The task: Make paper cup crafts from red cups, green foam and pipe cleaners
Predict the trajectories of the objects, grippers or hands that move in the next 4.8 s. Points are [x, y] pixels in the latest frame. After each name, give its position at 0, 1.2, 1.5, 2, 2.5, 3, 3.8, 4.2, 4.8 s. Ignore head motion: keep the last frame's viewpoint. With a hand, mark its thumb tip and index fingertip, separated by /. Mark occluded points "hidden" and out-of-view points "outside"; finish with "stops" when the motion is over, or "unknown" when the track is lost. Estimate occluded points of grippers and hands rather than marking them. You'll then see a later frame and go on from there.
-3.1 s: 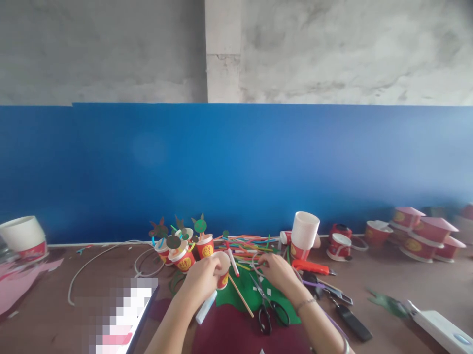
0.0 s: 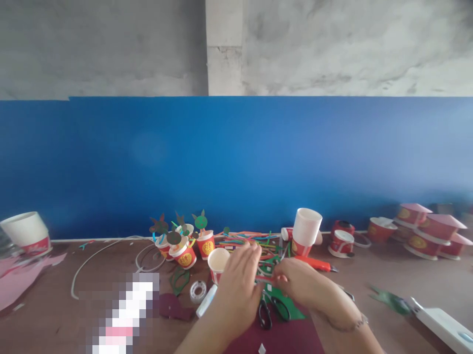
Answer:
bunch of red and pink straws: [263, 279] [241, 292] [241, 293] [249, 295] [253, 296] [247, 296] [243, 301] [233, 293] [238, 293]
coiled white cable: hidden [280, 250] [286, 277] [285, 283] hidden hidden [271, 271] [265, 265] [269, 261]
left hand: [263, 281]/[261, 250] [245, 271]/[247, 275] [246, 267]/[248, 273] [252, 271]/[257, 275] [256, 267]/[259, 273] [253, 263]/[252, 270] [252, 262]/[249, 275] [242, 256]/[240, 271] [247, 259]/[246, 273]
right hand: [278, 279]/[284, 292] [248, 238]/[250, 233] [257, 236]/[256, 239] [251, 260]/[250, 257] [247, 253]/[246, 259] [247, 249]/[239, 251] [258, 255]/[257, 267] [268, 267]/[262, 270] [277, 266]/[275, 269]

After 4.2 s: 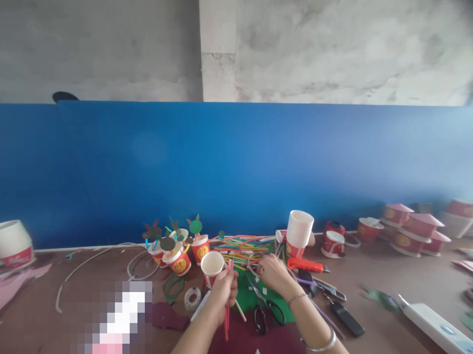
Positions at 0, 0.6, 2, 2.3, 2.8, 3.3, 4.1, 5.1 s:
bunch of red and pink straws: [228, 299] [233, 299] [209, 258] [215, 266] [226, 280] [225, 289] [220, 293] [221, 293]
roll of clear tape: [192, 298] [192, 298] hidden [238, 268] [246, 268] [249, 272] stops
left hand: [238, 261]/[236, 276] [242, 263]/[242, 278] [212, 247]/[217, 247] unknown
right hand: [263, 271]/[258, 274] [272, 270]/[270, 273] unknown

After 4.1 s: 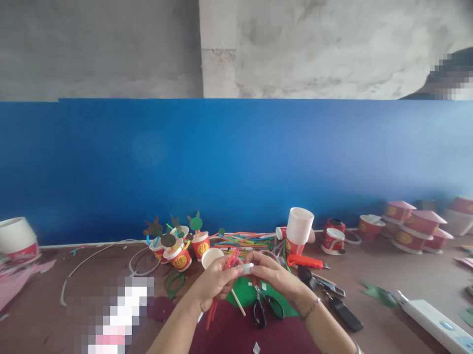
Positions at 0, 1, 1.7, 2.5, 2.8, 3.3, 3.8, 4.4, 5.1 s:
bunch of red and pink straws: [220, 287] [220, 287] [220, 287] [219, 288] [219, 288] [220, 289] [220, 290] [220, 293] [220, 277]
roll of clear tape: [248, 268] [246, 267] [246, 269] [245, 268] [247, 271] [248, 271] [248, 273] [248, 281] [244, 269]
left hand: [246, 265]/[241, 268] [245, 266]/[239, 270] [245, 269]/[237, 272] [242, 269]/[235, 272] [242, 270]/[236, 272] [244, 270]/[238, 274] [244, 273]/[239, 274] [247, 278]/[238, 278] [242, 262]/[236, 268]
right hand: [250, 267]/[248, 269] [247, 271]/[247, 267] [245, 275]/[245, 269] [250, 271]/[247, 268] [251, 277]/[249, 270] [251, 279]/[248, 272] [250, 282]/[249, 275] [248, 284]/[250, 283] [242, 270]/[246, 272]

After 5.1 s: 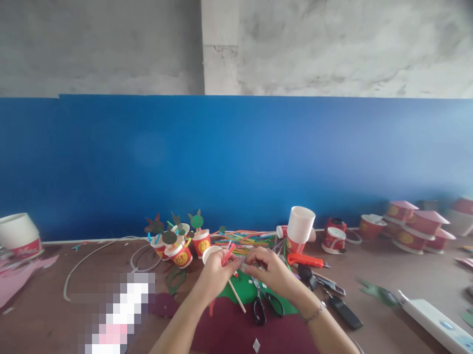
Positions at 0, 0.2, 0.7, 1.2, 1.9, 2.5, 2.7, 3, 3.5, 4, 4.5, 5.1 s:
bunch of red and pink straws: [221, 274] [222, 273] [223, 274] [234, 291] [234, 294] [232, 294] [232, 295] [233, 295] [226, 290] [237, 268] [241, 264] [228, 286]
roll of clear tape: [245, 266] [245, 267] [248, 261] [252, 253] [253, 254] [253, 253] [252, 254] [252, 252] [250, 264] [250, 268] [251, 272] [252, 266]
left hand: [243, 260]/[237, 266] [241, 260]/[238, 267] [243, 256]/[238, 265] [250, 263]/[251, 275] [251, 266]/[256, 281] [251, 265]/[256, 278] [251, 264]/[255, 279] [252, 266]/[253, 280] [247, 259]/[244, 275] [244, 268]/[246, 280] [240, 270]/[247, 276] [251, 262]/[249, 278]
right hand: [243, 268]/[247, 270] [244, 268]/[246, 270] [251, 262]/[248, 266] [245, 257]/[248, 247] [245, 258]/[250, 247] [246, 255]/[251, 247] [246, 255]/[251, 247] [248, 251]/[251, 245] [245, 259]/[250, 270] [244, 262]/[248, 270] [244, 262]/[249, 271] [246, 260]/[242, 252]

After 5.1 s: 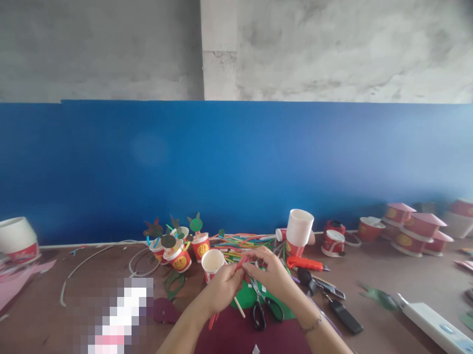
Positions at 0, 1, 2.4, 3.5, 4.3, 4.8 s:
bunch of red and pink straws: [227, 290] [227, 283] [226, 283] [238, 288] [235, 292] [242, 290]
roll of clear tape: [251, 269] [250, 266] [250, 268] [248, 268] [246, 271] [245, 262]
left hand: [250, 266]/[248, 282] [246, 259]/[244, 275] [243, 258]/[236, 272] [253, 285]/[246, 300] [256, 294]/[240, 309] [254, 288]/[247, 304]
right hand: [245, 263]/[241, 256] [244, 261]/[241, 251] [243, 276]/[243, 267] [248, 284]/[240, 256] [250, 286]/[244, 262] [243, 270]/[241, 252]

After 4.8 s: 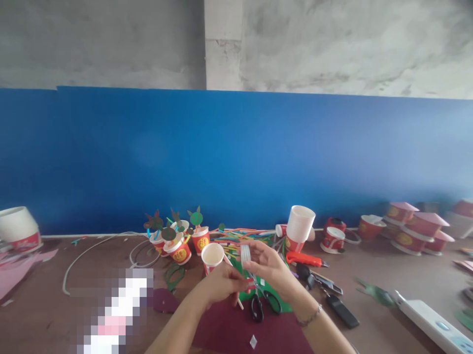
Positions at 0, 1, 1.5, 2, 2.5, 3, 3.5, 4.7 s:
bunch of red and pink straws: [241, 284] [224, 260] [222, 265] [222, 269] [227, 268] [228, 279] [228, 258] [228, 256]
left hand: [254, 282]/[247, 297] [235, 247]/[234, 263] [235, 244]/[236, 257] [236, 242]/[235, 249] [239, 246]/[237, 256] [243, 255]/[247, 257] [233, 256]/[240, 250] [236, 250]/[238, 259]
right hand: [243, 265]/[241, 247] [242, 260]/[241, 252] [245, 258]/[240, 249] [245, 256]/[241, 247] [248, 257]/[241, 245] [249, 256]/[245, 263] [242, 263]/[239, 250] [242, 266]/[236, 246]

